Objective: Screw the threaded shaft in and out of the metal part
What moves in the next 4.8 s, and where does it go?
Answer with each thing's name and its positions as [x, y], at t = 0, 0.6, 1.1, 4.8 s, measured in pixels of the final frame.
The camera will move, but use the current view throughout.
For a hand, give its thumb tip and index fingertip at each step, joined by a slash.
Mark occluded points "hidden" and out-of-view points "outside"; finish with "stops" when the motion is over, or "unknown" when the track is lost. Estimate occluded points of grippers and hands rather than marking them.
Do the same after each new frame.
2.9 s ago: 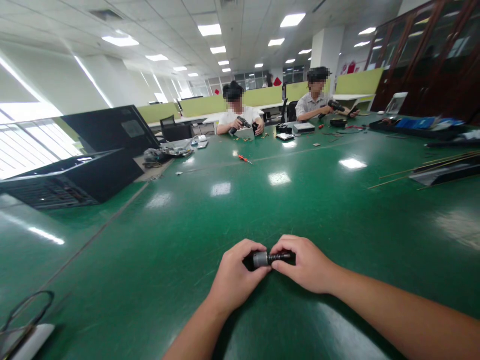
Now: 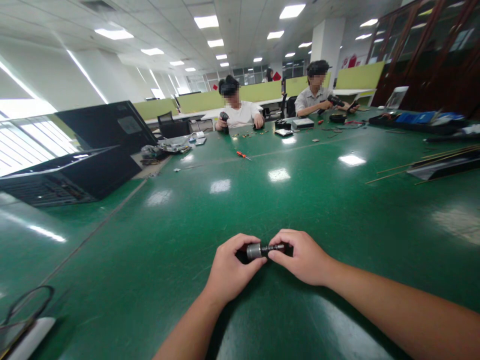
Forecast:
black and silver cylindrical metal part with threaded shaft: [257, 251] [256, 250] [252, 248] [191, 282]
left hand: [262, 259]/[261, 245] [262, 258]/[260, 244] [260, 255]/[257, 242] [217, 277]/[208, 253]
right hand: [271, 254]/[269, 253] [271, 253]/[269, 252] [273, 238]/[279, 254] [276, 255]/[269, 244]

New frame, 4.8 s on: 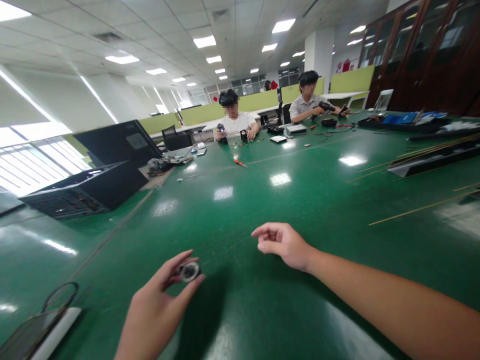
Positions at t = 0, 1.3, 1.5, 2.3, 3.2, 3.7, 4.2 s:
black and silver cylindrical metal part with threaded shaft: [190, 271] [252, 244] [252, 244] [255, 245] [253, 245] [250, 242] [248, 240]
left hand: [211, 267]/[204, 249] [255, 250]/[254, 241] [255, 250]/[254, 241] [255, 252]/[257, 241] [256, 251]/[255, 241] [256, 249]/[253, 238] [254, 246]/[251, 235]
right hand: [259, 246]/[254, 239] [264, 246]/[259, 244] [264, 246]/[260, 244] [264, 249]/[262, 246] [263, 248]/[261, 245] [260, 236]/[268, 247] [261, 233]/[267, 243]

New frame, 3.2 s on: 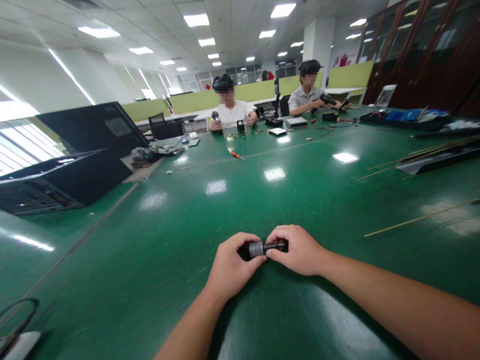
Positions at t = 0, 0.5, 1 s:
right hand: [270, 253]/[267, 250] [267, 239]/[275, 252] [268, 236]/[275, 248]

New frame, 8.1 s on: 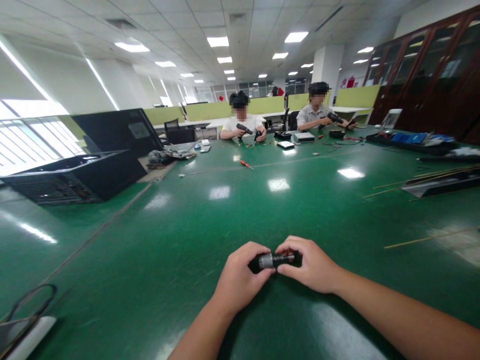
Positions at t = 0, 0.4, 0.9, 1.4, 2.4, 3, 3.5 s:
black and silver cylindrical metal part with threaded shaft: [268, 261] [269, 263] [269, 263] [269, 262] [266, 261] [264, 259] [257, 255]
left hand: [269, 268]/[271, 256] [272, 271]/[273, 258] [272, 271]/[272, 258] [271, 269]/[272, 258] [270, 268]/[271, 257] [268, 267]/[268, 254] [263, 260]/[264, 245]
right hand: [281, 270]/[276, 259] [281, 267]/[278, 265] [281, 266]/[279, 265] [281, 265]/[280, 264] [283, 264]/[281, 262] [283, 259]/[281, 258] [287, 238]/[289, 251]

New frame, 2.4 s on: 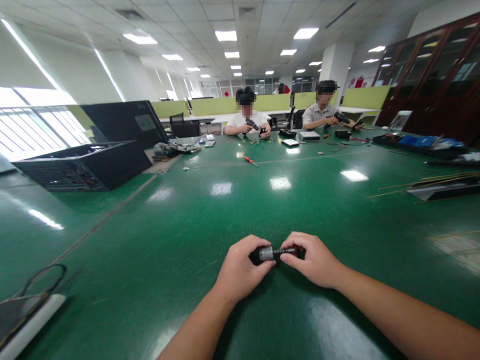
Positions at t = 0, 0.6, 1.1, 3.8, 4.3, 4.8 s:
black and silver cylindrical metal part with threaded shaft: [268, 253] [265, 251] [259, 247] [182, 292] [275, 240] [276, 243]
left hand: [271, 260]/[272, 250] [269, 259]/[269, 247] [265, 252]/[266, 238] [192, 298]/[185, 273] [277, 247]/[283, 235] [279, 249]/[280, 238]
right hand: [284, 257]/[282, 256] [284, 252]/[283, 251] [289, 232]/[291, 245] [286, 276]/[270, 255] [291, 251]/[282, 225] [287, 249]/[282, 244]

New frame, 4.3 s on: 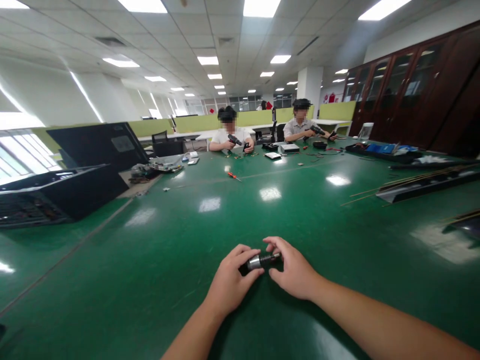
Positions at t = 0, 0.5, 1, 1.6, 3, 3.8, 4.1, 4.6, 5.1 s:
right hand: [274, 272]/[263, 245] [269, 270]/[264, 266] [267, 268]/[264, 266] [267, 266]/[265, 265] [267, 266]/[266, 266] [267, 265]/[267, 266] [266, 268]/[266, 269] stops

